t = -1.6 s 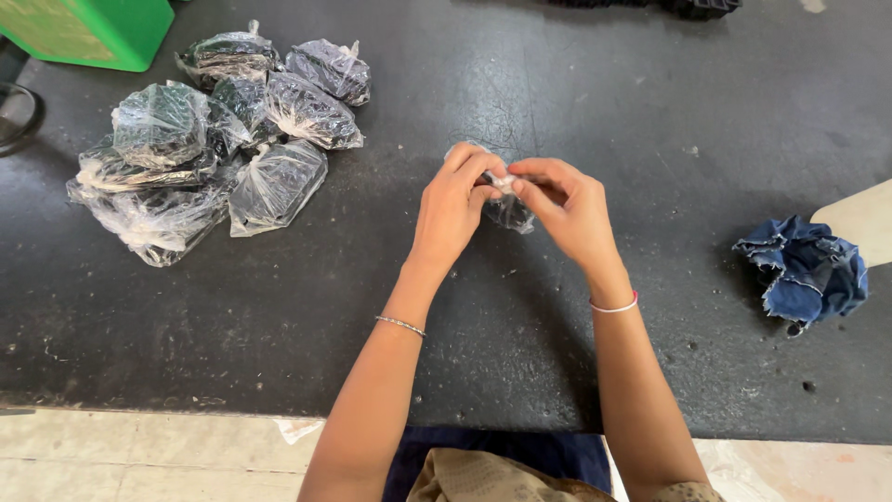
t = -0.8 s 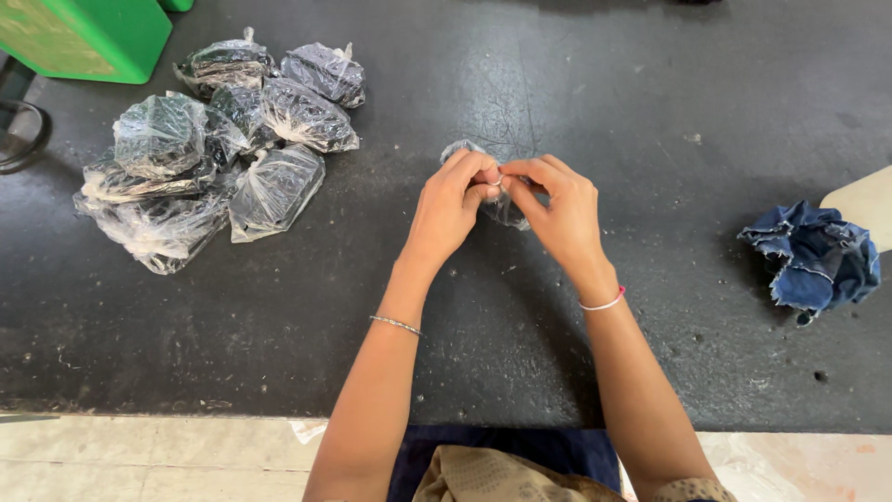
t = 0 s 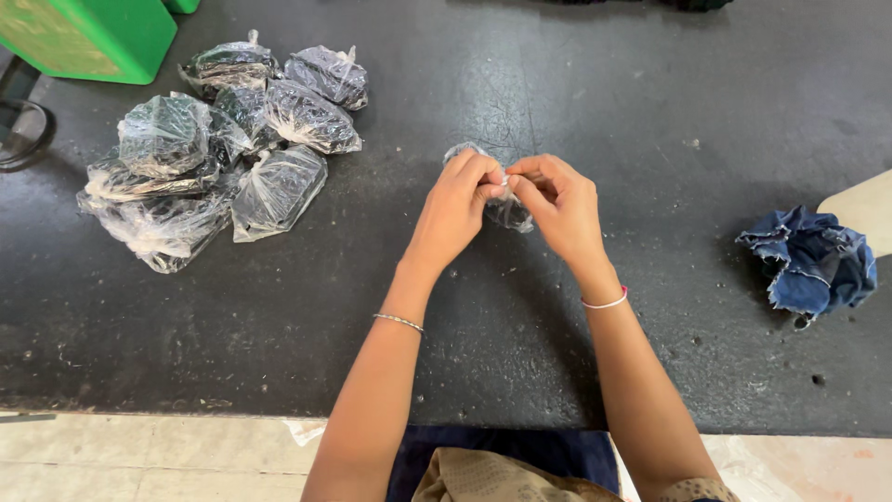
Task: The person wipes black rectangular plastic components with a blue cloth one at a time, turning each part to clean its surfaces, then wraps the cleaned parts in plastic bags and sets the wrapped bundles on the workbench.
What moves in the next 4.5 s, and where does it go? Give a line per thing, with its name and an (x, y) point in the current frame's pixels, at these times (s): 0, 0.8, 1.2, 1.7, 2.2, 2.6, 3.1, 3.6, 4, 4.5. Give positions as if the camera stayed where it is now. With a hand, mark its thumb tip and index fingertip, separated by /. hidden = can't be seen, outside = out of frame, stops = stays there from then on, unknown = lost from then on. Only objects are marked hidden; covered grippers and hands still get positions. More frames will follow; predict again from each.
left hand: (498, 184)/(493, 178) (495, 182)/(495, 173) (494, 183)/(504, 173) (503, 182)/(510, 166) (507, 190)/(506, 178) (514, 198)/(508, 182) (501, 187)/(507, 180) (492, 194)/(506, 178) (512, 194)/(508, 177) (514, 193)/(521, 171)
right hand: (515, 179)/(514, 174) (519, 177)/(515, 173) (518, 175)/(524, 165) (532, 171)/(529, 166) (520, 184)/(521, 175) (528, 177)/(524, 168) (532, 184)/(531, 177) (528, 182)/(535, 179) (523, 178)/(532, 169) (544, 181)/(544, 175)

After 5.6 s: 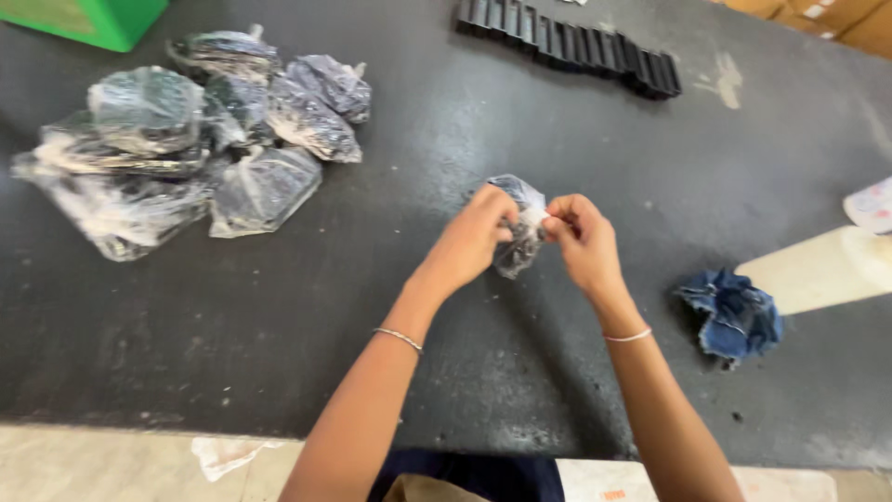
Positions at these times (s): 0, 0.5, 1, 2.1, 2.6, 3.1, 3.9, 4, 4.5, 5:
clear plastic bag: (519, 227) (507, 244) (505, 246) (507, 246) (509, 242) (508, 242) (485, 227) (483, 231) (497, 213) (492, 217)
left hand: (505, 233)/(510, 218) (506, 226)/(514, 215) (516, 231)/(509, 221) (515, 222)/(510, 216) (507, 226)/(507, 220) (509, 227)/(516, 205) (479, 190)/(483, 194) (477, 191)/(482, 194) (489, 204)/(485, 186) (487, 212)/(476, 205)
right hand: (549, 216)/(550, 211) (528, 224)/(533, 217) (521, 222)/(524, 217) (522, 217)/(522, 215) (535, 210)/(527, 212) (543, 210)/(532, 212) (510, 234)/(500, 232) (515, 227)/(506, 222) (513, 212)/(521, 209) (517, 210)/(523, 210)

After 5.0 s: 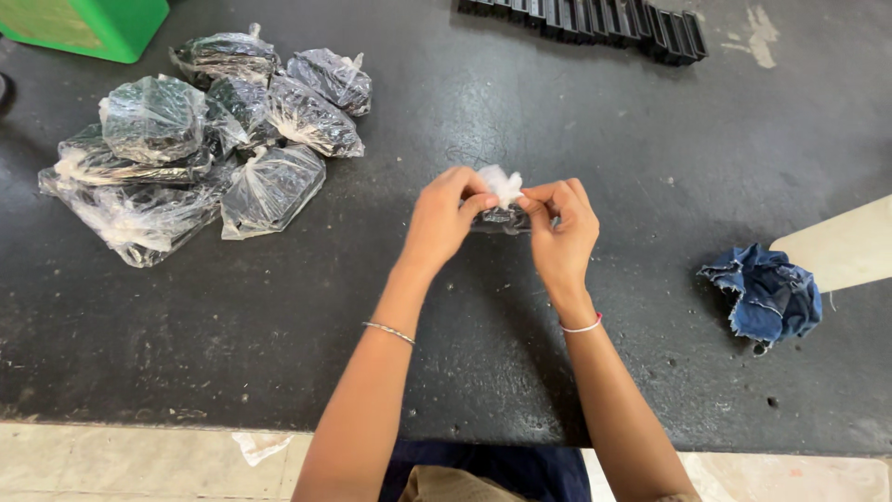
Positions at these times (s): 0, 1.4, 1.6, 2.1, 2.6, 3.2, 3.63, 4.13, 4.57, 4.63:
clear plastic bag: (499, 204) (510, 215) (510, 217) (523, 221) (525, 217) (519, 221) (523, 219) (532, 214) (511, 232) (515, 231)
left hand: (493, 198)/(483, 192) (497, 202)/(505, 195) (503, 204)/(505, 197) (523, 213)/(517, 204) (519, 204)/(513, 196) (507, 207)/(513, 200) (510, 208)/(517, 201) (514, 197)/(509, 192) (490, 179)/(491, 180) (495, 181)/(494, 181)
right hand: (525, 195)/(531, 195) (521, 202)/(524, 187) (523, 205)/(523, 191) (540, 196)/(538, 193) (543, 191)/(539, 190) (528, 199)/(530, 190) (539, 193)/(538, 187) (570, 183)/(554, 181) (544, 186)/(528, 197) (550, 182)/(533, 194)

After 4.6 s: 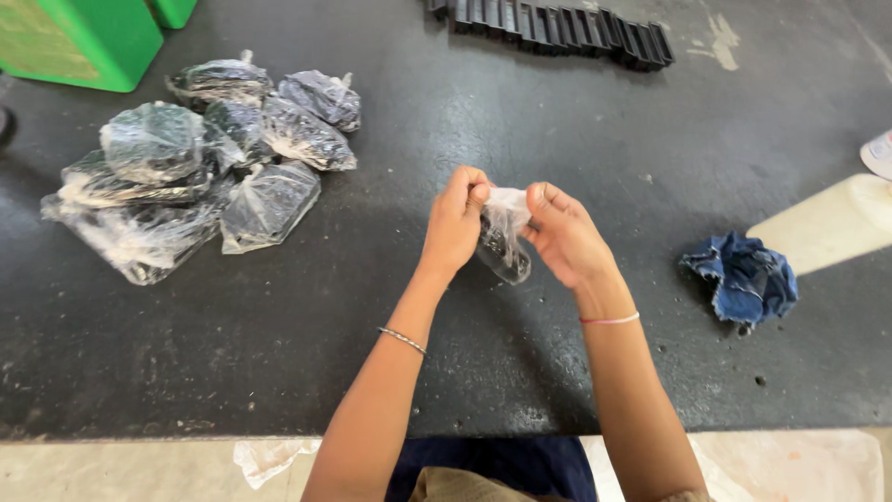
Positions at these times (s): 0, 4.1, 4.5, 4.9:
clear plastic bag: (505, 231) (436, 189) (443, 202) (458, 206)
right hand: (534, 182)/(520, 195) (443, 237)/(445, 244) (498, 219)/(504, 209) (475, 221)/(489, 207)

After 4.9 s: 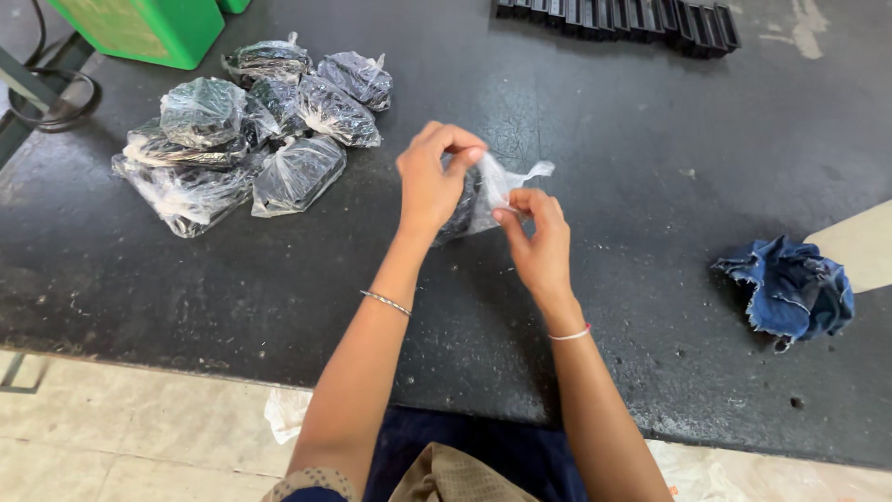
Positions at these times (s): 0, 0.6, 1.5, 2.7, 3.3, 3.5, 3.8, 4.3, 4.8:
clear plastic bag: (481, 194) (476, 206) (501, 205) (482, 198) (470, 199) (463, 201) (442, 196) (466, 186) (484, 172)
black rectangular plastic component: hidden hidden hidden hidden hidden hidden (525, 209) (589, 177) (596, 183)
left hand: (473, 154)/(471, 149) (484, 162)/(483, 160) (466, 166)/(466, 143) (406, 150)/(411, 158) (409, 152)/(415, 160) (408, 149)/(409, 156) (375, 148)/(373, 153) (390, 140)/(389, 147) (437, 151)/(430, 148)
right hand: (497, 210)/(512, 197) (504, 230)/(499, 196) (517, 217)/(519, 185) (622, 172)/(651, 157) (497, 203)/(481, 180) (467, 205)/(445, 184) (528, 212)/(524, 201) (546, 189)/(580, 151) (504, 172)/(514, 151)

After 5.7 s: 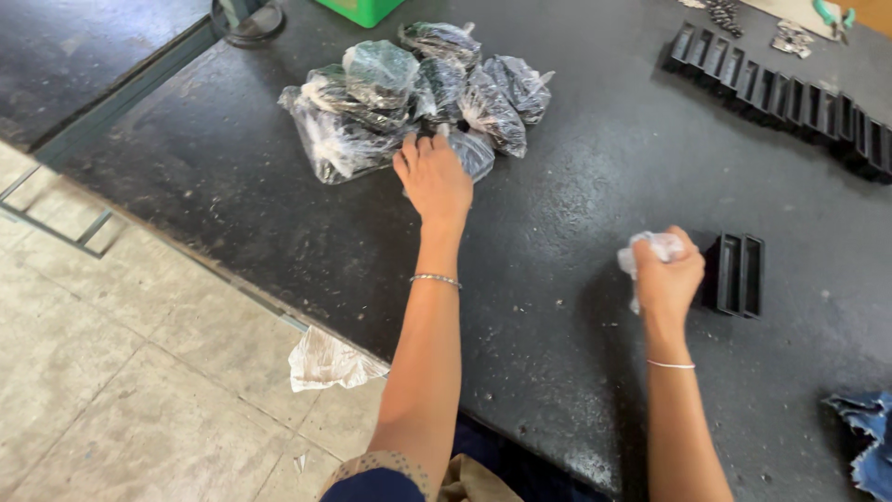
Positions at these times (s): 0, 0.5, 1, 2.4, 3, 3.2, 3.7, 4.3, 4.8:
clear plastic bag: (649, 257) (625, 256) (670, 265) (650, 269) (679, 273) (677, 272) (694, 277) (662, 267) (666, 272)
knotted clear bag of black parts: (464, 158) (530, 200) (604, 232) (622, 238) (638, 230) (644, 232) (654, 233) (656, 231) (646, 235)
left hand: (453, 159)/(440, 135) (523, 220)/(510, 163) (580, 239)/(603, 216) (619, 233)/(630, 219) (624, 252)/(630, 228) (617, 244)/(627, 229) (630, 249)/(643, 233) (638, 254)/(640, 244) (631, 244)/(630, 235)
right hand: (641, 240)/(650, 246) (610, 230)/(633, 228) (658, 237)/(668, 216) (626, 257)/(644, 236) (673, 239)/(677, 245) (680, 236)/(682, 244) (698, 239)/(708, 230) (659, 264)/(664, 249) (659, 241)/(651, 233)

